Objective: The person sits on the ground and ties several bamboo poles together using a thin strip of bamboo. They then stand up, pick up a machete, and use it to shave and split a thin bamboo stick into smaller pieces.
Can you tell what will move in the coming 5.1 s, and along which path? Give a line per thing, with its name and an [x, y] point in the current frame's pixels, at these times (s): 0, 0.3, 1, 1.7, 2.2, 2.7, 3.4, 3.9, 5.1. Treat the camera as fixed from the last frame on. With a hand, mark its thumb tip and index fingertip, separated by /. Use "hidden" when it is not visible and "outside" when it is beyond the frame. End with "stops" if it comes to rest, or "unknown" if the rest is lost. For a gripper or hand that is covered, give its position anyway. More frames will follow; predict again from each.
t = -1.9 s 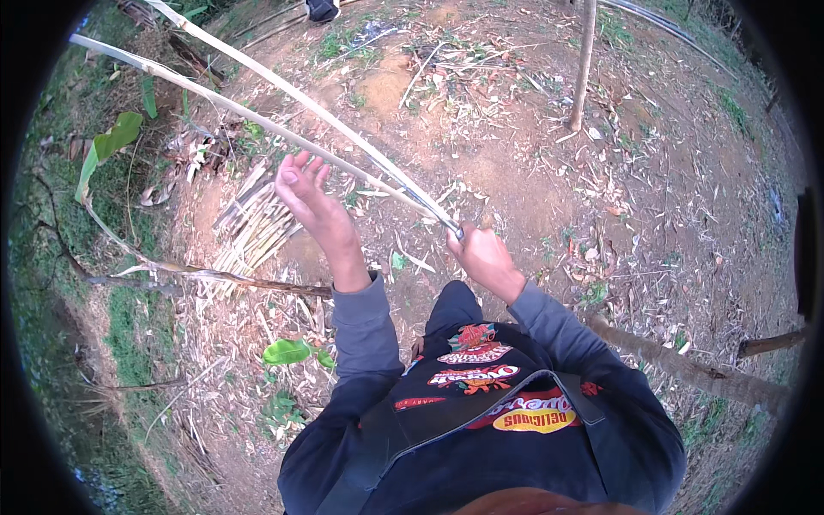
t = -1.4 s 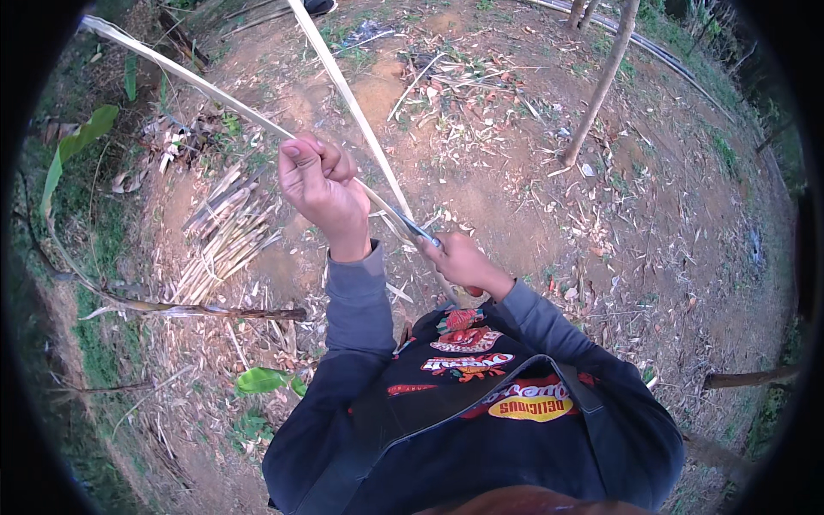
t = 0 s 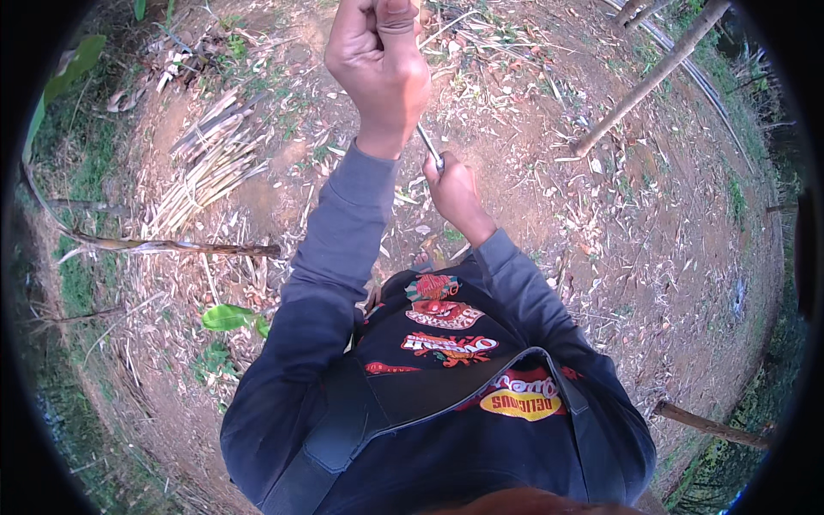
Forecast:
machete with a reddish handle: [429, 144] [409, 117] [427, 70] [408, 106] [422, 141] [434, 61] [498, 26] [453, 115] [418, 117]
long flat bamboo stick: [360, 92] [347, 61] [362, 44] outside outside [380, 101] [391, 33] hidden hidden
thin split bamboo strip: [417, 56] [426, 36] hidden hidden hidden outside hidden hidden hidden
left hand: outside/[386, 14] outside outside outside outside outside outside outside outside
right hand: [426, 155]/[437, 167] [425, 152]/[426, 185] [451, 119]/[459, 143] [427, 148]/[437, 160] [416, 146]/[425, 165] [436, 95]/[435, 125] [497, 77]/[483, 110] [446, 120]/[451, 147] [429, 134]/[441, 152]

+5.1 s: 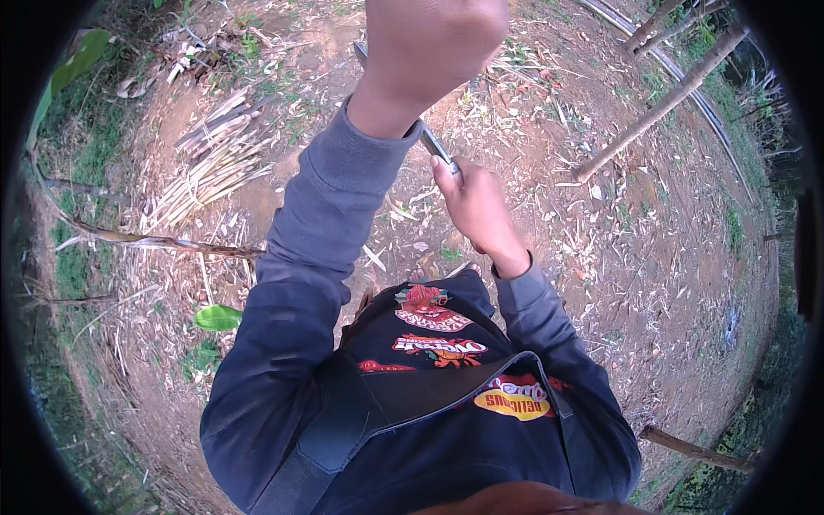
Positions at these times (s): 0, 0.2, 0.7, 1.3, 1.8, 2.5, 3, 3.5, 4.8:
machete with a reddish handle: [431, 143] [416, 169] [491, 86] [434, 145] [442, 149] [425, 180] [433, 152] [540, 125] [550, 73]
long flat bamboo stick: hidden [400, 139] [442, 8] [422, 92] [423, 82] [367, 64] hidden hidden [573, 57]
thin split bamboo strip: hidden hidden [481, 3] [462, 45] [429, 70] [424, 55] outside outside [499, 96]
left hand: outside outside/[489, 12] [448, 26]/[448, 49] outside outside outside unknown
right hand: [441, 161]/[451, 180] [427, 192]/[435, 218] [489, 111]/[485, 136] [433, 166]/[431, 191] [437, 178]/[444, 191] [427, 199]/[438, 206] [447, 183]/[458, 193] [543, 143]/[544, 161] [563, 105]/[577, 103]

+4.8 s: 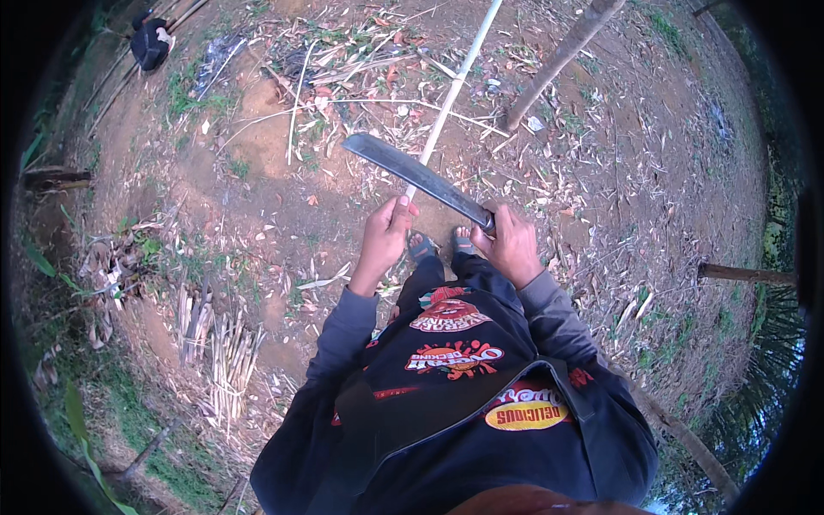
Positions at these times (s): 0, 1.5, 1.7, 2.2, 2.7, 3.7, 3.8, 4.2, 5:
machete with a reddish handle: [431, 183] [618, 244] [622, 294] [504, 421] [638, 322] [686, 223] [711, 231] [702, 177] [685, 113]
long flat bamboo stick: [440, 118] [530, 371] [520, 384] [535, 425] [544, 398] [651, 297] [652, 266] [673, 172] [700, 114]
left hand: [406, 201]/[412, 214] [512, 414]/[513, 422] [501, 430]/[498, 433] [519, 447]/[516, 445] [521, 434]/[517, 435] [634, 336]/[626, 338] [625, 330]/[615, 336] [664, 193]/[664, 209] [700, 124]/[695, 132]
right hand: [475, 229]/[488, 211] [609, 279]/[615, 278] [611, 325]/[611, 324] [535, 419]/[544, 414] [621, 349]/[620, 349] [677, 251]/[677, 253] [691, 248]/[688, 254] [694, 193]/[685, 191] [693, 129]/[696, 127]

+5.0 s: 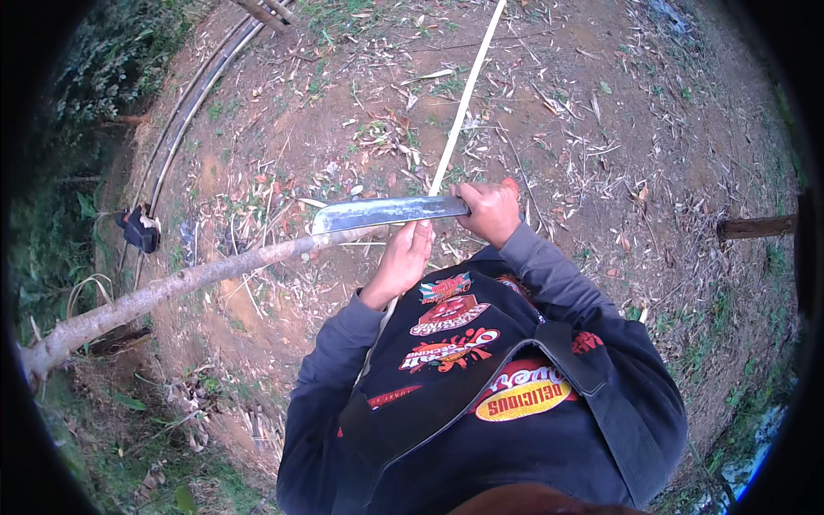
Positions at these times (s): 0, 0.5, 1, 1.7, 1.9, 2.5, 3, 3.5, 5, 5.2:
machete with a reddish handle: [404, 210] [508, 66] outside outside outside outside outside outside outside outside
long flat bamboo stick: [439, 178] [484, 74] outside outside outside outside outside outside outside outside
curled bamboo shaving: hidden [488, 60] outside outside outside outside outside hidden hidden hidden
left hand: [425, 218]/[429, 237] [472, 102]/[476, 125] [443, 18]/[450, 31] outside outside outside outside outside outside outside
right hand: [454, 205]/[462, 194] [546, 78]/[554, 75] outside outside outside outside outside outside outside outside

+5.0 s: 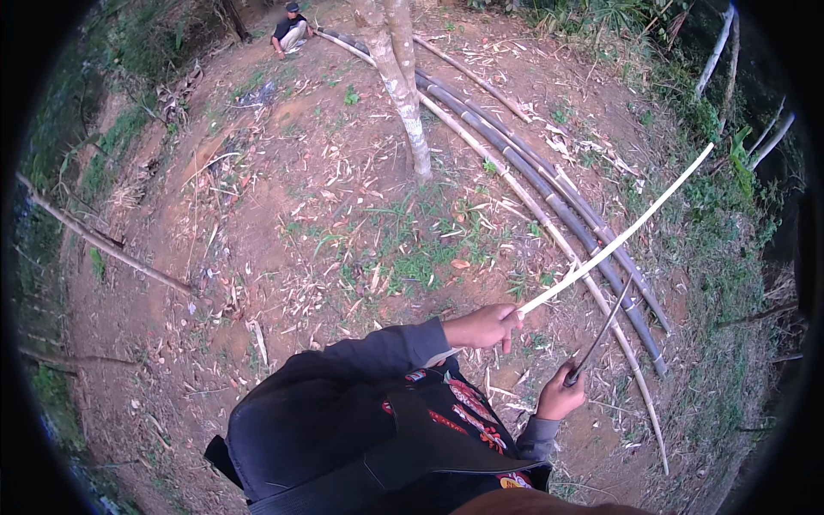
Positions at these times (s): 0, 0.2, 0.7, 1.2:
machete with a reddish handle: [599, 337] [550, 289] [542, 287] [594, 289]
long flat bamboo stick: [547, 295] [569, 296] [587, 274] [621, 272]
left hand: [521, 315]/[516, 336] [545, 314]/[537, 330] [568, 303]/[563, 307] [601, 299]/[583, 312]
right hand: [567, 359]/[564, 368] [563, 331]/[570, 332] [580, 304]/[587, 297] [627, 304]/[633, 302]

